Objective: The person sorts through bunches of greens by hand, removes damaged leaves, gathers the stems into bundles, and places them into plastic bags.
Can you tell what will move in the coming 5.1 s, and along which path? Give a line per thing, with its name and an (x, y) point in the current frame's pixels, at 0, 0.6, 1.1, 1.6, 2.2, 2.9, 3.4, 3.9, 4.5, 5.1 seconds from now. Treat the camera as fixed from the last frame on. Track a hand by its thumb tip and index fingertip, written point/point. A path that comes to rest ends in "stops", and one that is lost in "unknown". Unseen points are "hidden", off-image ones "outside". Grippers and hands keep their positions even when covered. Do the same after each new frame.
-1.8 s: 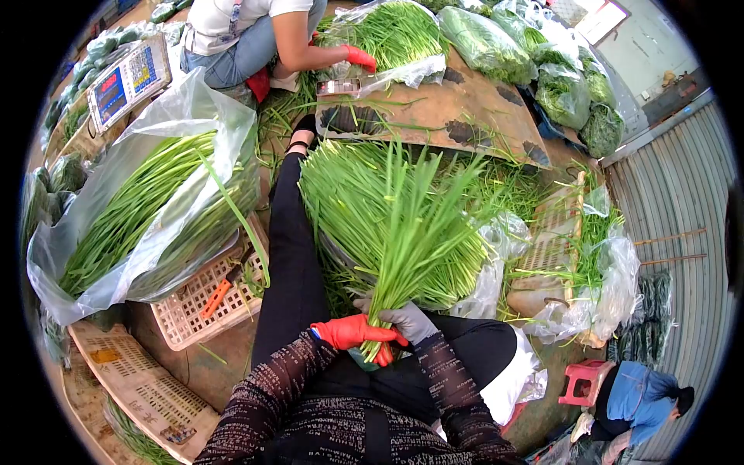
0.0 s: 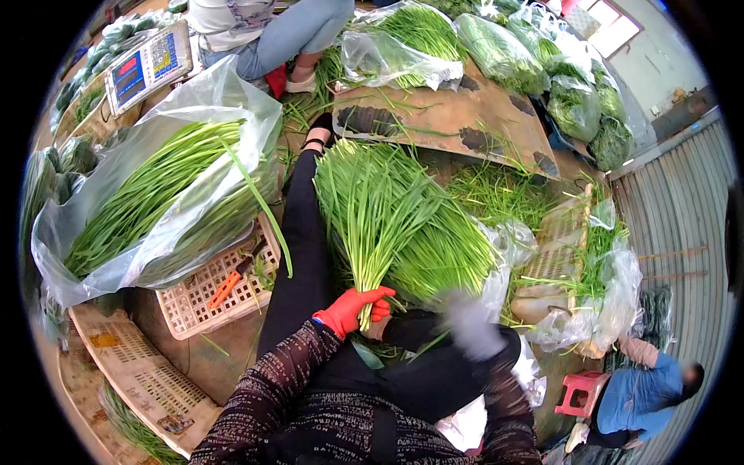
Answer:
bunch of green chives: (372, 232) (328, 221) (328, 220) (344, 212) (388, 244) (385, 239) stops
left hand: (384, 293)/(391, 293) (354, 267)/(361, 265) (356, 269)/(364, 264) (373, 285)/(385, 272) (405, 310)/(415, 311) (379, 292)/(394, 296) (390, 308)/(389, 295) (378, 292)/(392, 297) stops
right hand: (446, 311)/(437, 301) (446, 298)/(453, 290) (468, 290)/(473, 274) (499, 278)/(504, 273) (389, 332)/(405, 316) (409, 289)/(412, 281) (386, 290)/(402, 279) (414, 293)/(403, 287) (413, 288)/(410, 288) (395, 286)/(399, 291)

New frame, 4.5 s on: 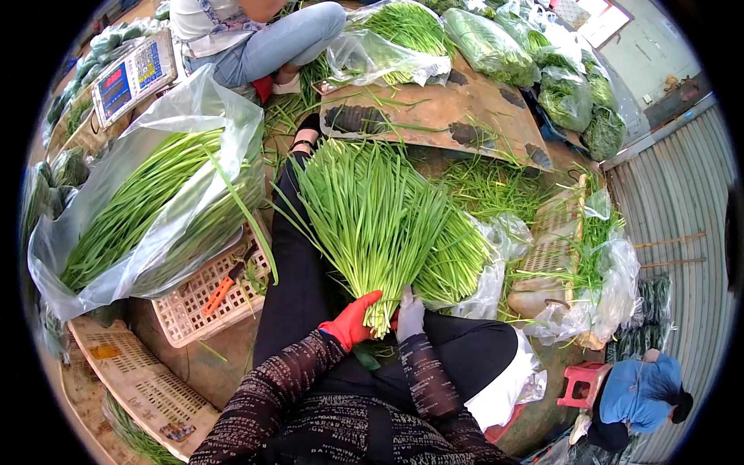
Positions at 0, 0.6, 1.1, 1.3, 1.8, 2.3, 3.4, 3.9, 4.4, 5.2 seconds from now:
bunch of green chives: (375, 238) (375, 237) (372, 235) (375, 236) (379, 238) (395, 228) hidden hidden hidden hidden
clear plastic bag filled with chives: (151, 203) (151, 203) (151, 203) (151, 203) (151, 203) (151, 203) (140, 220) (141, 221) (138, 219) (78, 240)
left hand: (376, 294)/(391, 300) (376, 292)/(390, 296) (378, 293)/(390, 299) (382, 313)/(391, 308) (387, 318)/(393, 304) (385, 320)/(384, 298) (49, 269)/(43, 244) (52, 282)/(52, 277) (71, 292)/(62, 269) unknown
right hand: (405, 287)/(403, 286) (387, 286)/(391, 291) (395, 290)/(395, 292) (366, 315)/(366, 311) (555, 249)/(543, 239) (389, 308)/(389, 293) (204, 164)/(190, 152) (191, 149)/(193, 130) (132, 220)/(119, 199) (202, 146)/(204, 104)

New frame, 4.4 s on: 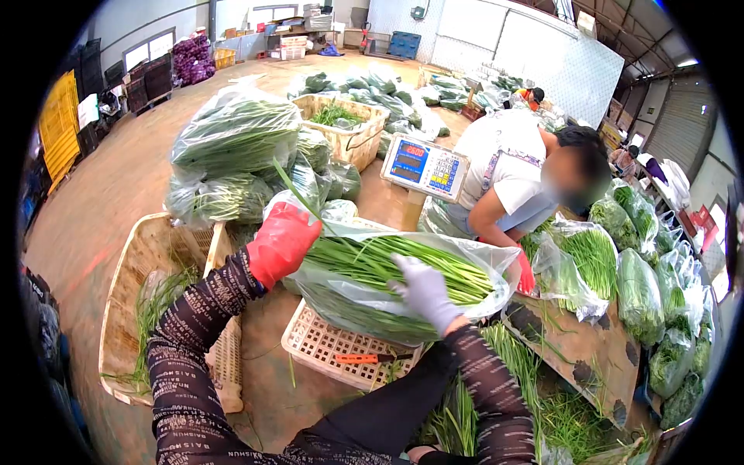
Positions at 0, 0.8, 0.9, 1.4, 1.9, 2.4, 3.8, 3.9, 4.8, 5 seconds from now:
clear plastic bag filled with chives: (389, 279) (389, 268) (389, 268) (398, 282) (405, 280) (421, 295) (419, 304) (417, 305) (413, 319) (416, 314)
left hand: (298, 251)/(308, 233) (279, 217)/(269, 173) (268, 211)/(246, 171) (306, 225)/(313, 225) (284, 151)/(312, 158) (362, 217)/(343, 243) (399, 290)/(373, 281) (397, 298)/(382, 283) (367, 305)/(373, 294) (398, 305)/(398, 303)
right hand: (394, 280)/(396, 258) (499, 308)/(517, 291) (497, 295)/(539, 275) (523, 284)/(534, 273) (451, 255)/(439, 258) (399, 242)/(379, 248) (370, 255)/(359, 246) (373, 257)/(364, 243) (388, 271)/(376, 252) (401, 256)/(390, 238)

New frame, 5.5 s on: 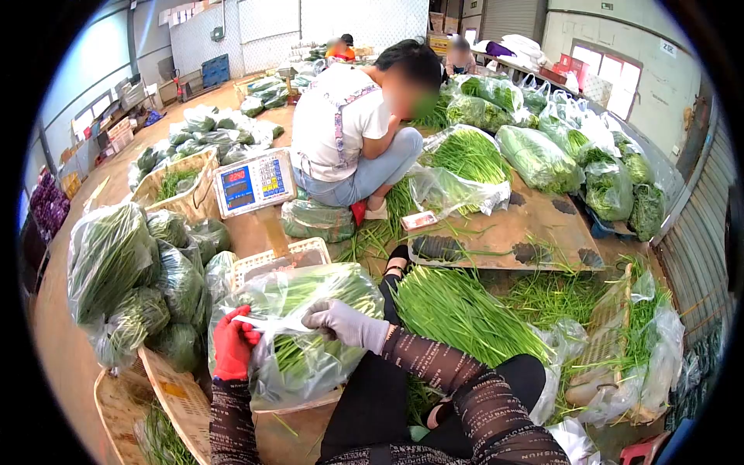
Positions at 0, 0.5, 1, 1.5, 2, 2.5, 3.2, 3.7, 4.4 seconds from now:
clear plastic bag filled with chives: (298, 331) (298, 332) (298, 330) (293, 331) (293, 332) (296, 333) (299, 331) (292, 342) (309, 376)
left hand: (243, 324)/(246, 309) (222, 315)/(245, 279) (206, 296)/(227, 284) (246, 312)/(251, 292) (286, 337)/(261, 288) (268, 315)/(259, 296) (250, 300)/(244, 274) (194, 286)/(183, 263) (314, 374)/(302, 329)
right hand: (305, 323)/(306, 323) (282, 287)/(277, 282) (302, 302)/(295, 300) (290, 305)/(277, 282) (274, 313)/(270, 299) (277, 312)/(276, 302) (284, 326)/(282, 318) (433, 317)/(432, 309) (454, 349)/(451, 344)

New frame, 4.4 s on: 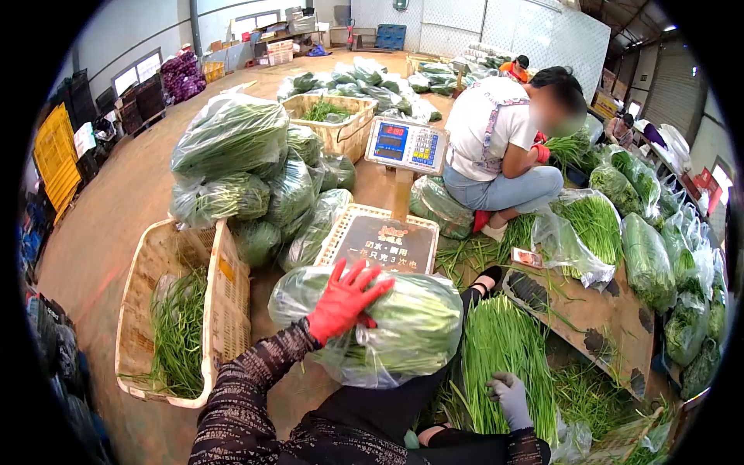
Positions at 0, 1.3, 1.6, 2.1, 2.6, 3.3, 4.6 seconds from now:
clear plastic bag filled with chives: (366, 325) (362, 285) (334, 292) (280, 329) stops
left hand: (373, 326)/(392, 281) (381, 298)/(363, 275) (328, 320)/(316, 304) (263, 306)/(250, 284) (452, 402)/(463, 398) (462, 393)/(468, 392) outside
right hand: (495, 380)/(495, 375) (449, 373)/(450, 369) (399, 309)/(402, 291) (362, 374)/(359, 362) outside outside outside

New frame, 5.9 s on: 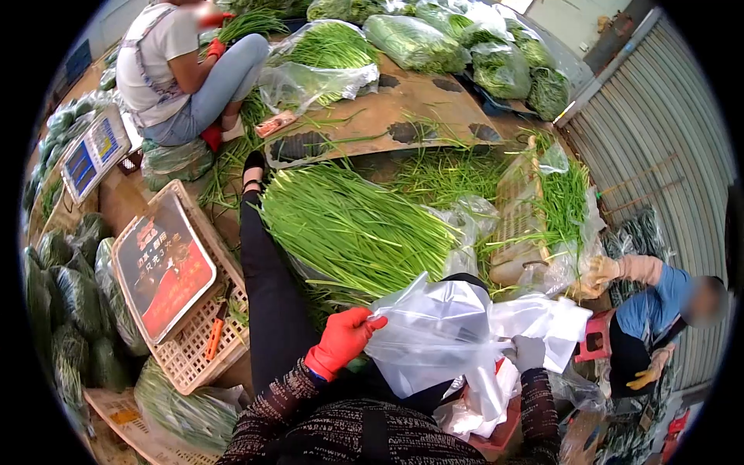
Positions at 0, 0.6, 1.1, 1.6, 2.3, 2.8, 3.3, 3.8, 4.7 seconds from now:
empty clear plastic bag: (430, 335) (371, 314) (342, 312) (312, 313) (310, 269) (348, 262) (288, 298) (333, 305) (365, 56)
stack of white plastic bags: (529, 337) (510, 367) (464, 402) stops
left hand: (380, 323)/(371, 323) (305, 287)/(301, 291) (279, 298)/(275, 297) (243, 283)/(223, 264) (254, 291)/(264, 291) (255, 331)/(245, 307) (230, 297)/(190, 235) (199, 314)/(195, 275) (196, 118)/(192, 68)
right hand: (506, 354)/(514, 345) (527, 352)/(536, 344) (384, 287)/(376, 282) (356, 283)/(353, 283) (331, 303)/(332, 299) (442, 225)/(439, 222) (385, 248)/(386, 255) (414, 251)/(410, 255) (606, 116)/(619, 86)

